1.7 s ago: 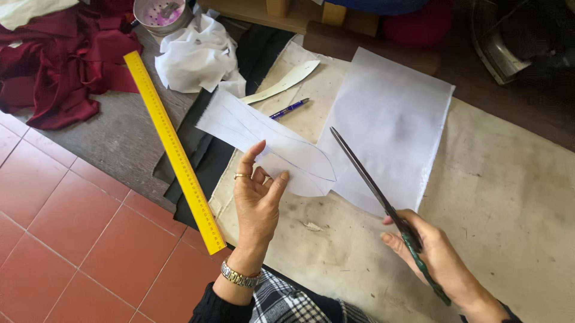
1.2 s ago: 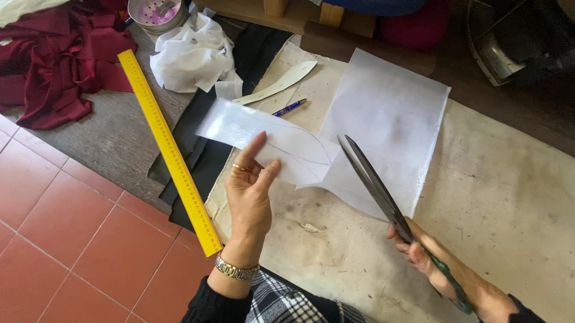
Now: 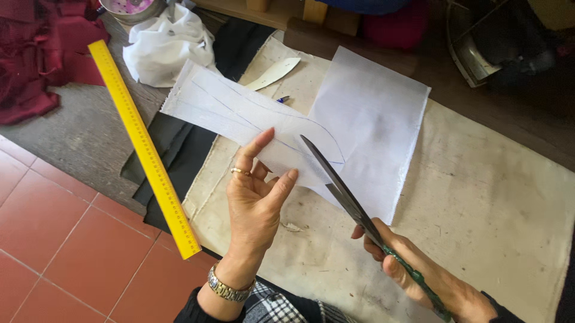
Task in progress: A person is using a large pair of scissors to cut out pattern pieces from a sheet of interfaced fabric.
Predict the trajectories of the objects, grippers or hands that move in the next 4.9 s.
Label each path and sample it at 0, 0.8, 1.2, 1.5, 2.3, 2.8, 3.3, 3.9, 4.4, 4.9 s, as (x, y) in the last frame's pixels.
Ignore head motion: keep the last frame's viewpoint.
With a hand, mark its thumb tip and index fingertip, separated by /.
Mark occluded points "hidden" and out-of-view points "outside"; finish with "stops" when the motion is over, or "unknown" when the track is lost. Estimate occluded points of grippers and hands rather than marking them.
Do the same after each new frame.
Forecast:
right hand: (386, 256)/(347, 226) (393, 260)/(350, 244) (391, 261)/(350, 245) (391, 260)/(351, 245) (393, 260)/(349, 245) (393, 258)/(352, 245) (393, 261)/(353, 247) (393, 260)/(351, 245) (394, 260)/(352, 246) (393, 258)/(357, 245)

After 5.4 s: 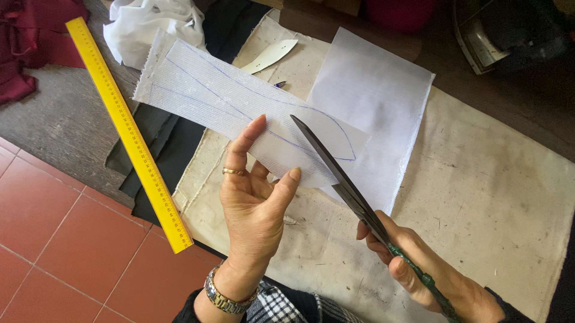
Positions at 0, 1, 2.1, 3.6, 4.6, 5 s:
white interfacing piece with blue outline: (252, 109) (253, 108) (256, 104) (262, 99) stops
left hand: (297, 170)/(259, 126) (297, 169)/(261, 122) (298, 167)/(266, 117) (299, 168)/(274, 115) (300, 171)/(280, 115) (302, 172)/(280, 115)
right hand: (398, 264)/(360, 247) (395, 261)/(365, 248) (390, 258)/(363, 245) (385, 254)/(380, 252) (382, 254)/(382, 258) (381, 252)/(378, 256)

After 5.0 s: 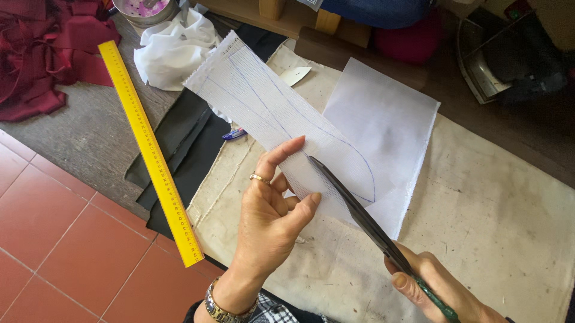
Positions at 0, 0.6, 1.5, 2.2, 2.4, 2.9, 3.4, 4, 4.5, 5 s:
large scissors with green handles: (385, 244) (387, 245) (387, 233) stops
white interfacing piece with blue outline: (287, 127) (292, 131) (310, 135) (311, 135) (310, 135) (312, 134) (311, 133) (309, 135) (328, 151) (329, 151)
left hand: (321, 194)/(302, 142) (308, 179)/(275, 130) (324, 190)/(291, 131) (324, 192)/(294, 132) (324, 193)/(295, 133) (324, 194)/(297, 134) (324, 193)/(299, 134) (298, 169)/(273, 128) (316, 181)/(281, 124) (320, 184)/(284, 125)
right hand: (391, 273)/(387, 278) (419, 275)/(380, 240) (410, 273)/(383, 265) (405, 268)/(401, 270) (402, 268)/(402, 271) (402, 267)/(396, 273) (398, 268)/(402, 273) (392, 265)/(401, 272) (408, 270)/(379, 267) (407, 269)/(379, 268)

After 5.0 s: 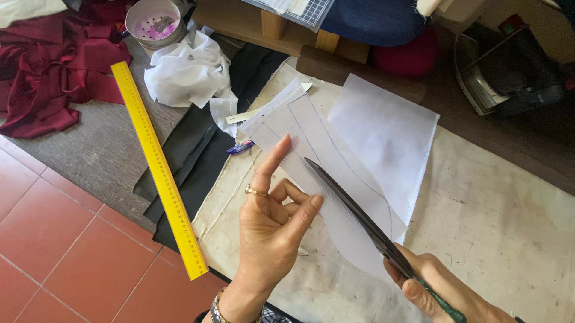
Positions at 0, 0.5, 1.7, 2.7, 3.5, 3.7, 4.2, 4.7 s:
large scissors with green handles: (385, 246) (384, 245) (374, 242) (375, 233) (374, 233) (374, 235) (370, 227) (370, 227)
white interfacing piece with blue outline: (329, 167) (329, 167) (331, 173) (343, 174) (342, 170) (341, 170) (350, 174) (346, 174)
left hand: (321, 198)/(287, 142) (323, 200)/(290, 144) (310, 183)/(280, 140) (325, 194)/(287, 147) (325, 195)/(288, 149) (324, 196)/(287, 150) (333, 203)/(286, 148) (332, 202)/(286, 148)
right hand: (408, 281)/(383, 281) (398, 279)/(403, 285) (404, 276)/(368, 275) (384, 263)/(347, 243) (382, 262)/(347, 241) (381, 263)/(345, 236) (386, 259)/(345, 243) (376, 253)/(348, 235)

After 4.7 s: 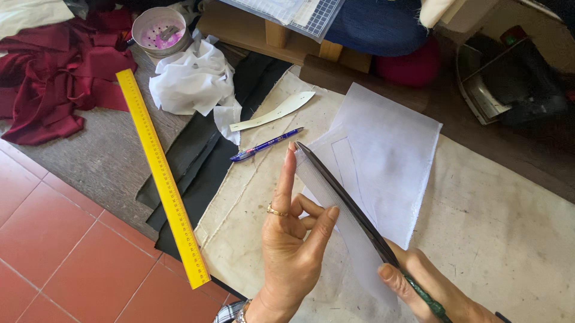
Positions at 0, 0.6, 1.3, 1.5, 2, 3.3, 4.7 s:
large scissors with green handles: (373, 237) (351, 232) (337, 218) (338, 216) (349, 221) (367, 211) (401, 219)
white interfacing piece with blue outline: (350, 185) (322, 191) (319, 184) (320, 182) (325, 203) (325, 203) (299, 195)
narrow white interfacing strip: hidden (333, 234) (326, 230) (324, 230) (304, 218) (280, 233) (256, 200)
left hand: (336, 212)/(290, 158) (312, 199)/(275, 160) (317, 209)/(280, 168) (306, 199)/(274, 169) (300, 179)/(299, 185) (301, 184)/(298, 189) (292, 194)/(300, 186)
right hand: (379, 264)/(351, 245) (343, 237)/(357, 255) (332, 225)/(333, 240) (336, 226)/(314, 217) (368, 244)/(342, 251) (369, 227)/(366, 233) (391, 243)/(407, 246)

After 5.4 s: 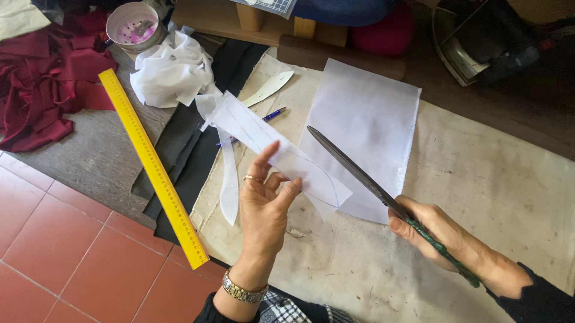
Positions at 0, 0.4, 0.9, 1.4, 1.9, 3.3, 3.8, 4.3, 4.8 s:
large scissors with green handles: (388, 201) (385, 202) (372, 199) (366, 188) stops
white interfacing piece with blue outline: (277, 154) (274, 156) (231, 134) (232, 137) (241, 138) stops
left hand: (301, 180)/(277, 146) (292, 177)/(290, 154) (298, 155)/(272, 128) (304, 156)/(274, 126) (305, 157)/(270, 124) stops
right hand: (389, 220)/(397, 229) (399, 228)/(387, 233) (392, 229)/(361, 223) (389, 214)/(355, 212) (388, 209)/(357, 210) (383, 210)/(355, 210) (382, 209)/(358, 212) (381, 213)/(362, 213) (380, 211)/(368, 217)

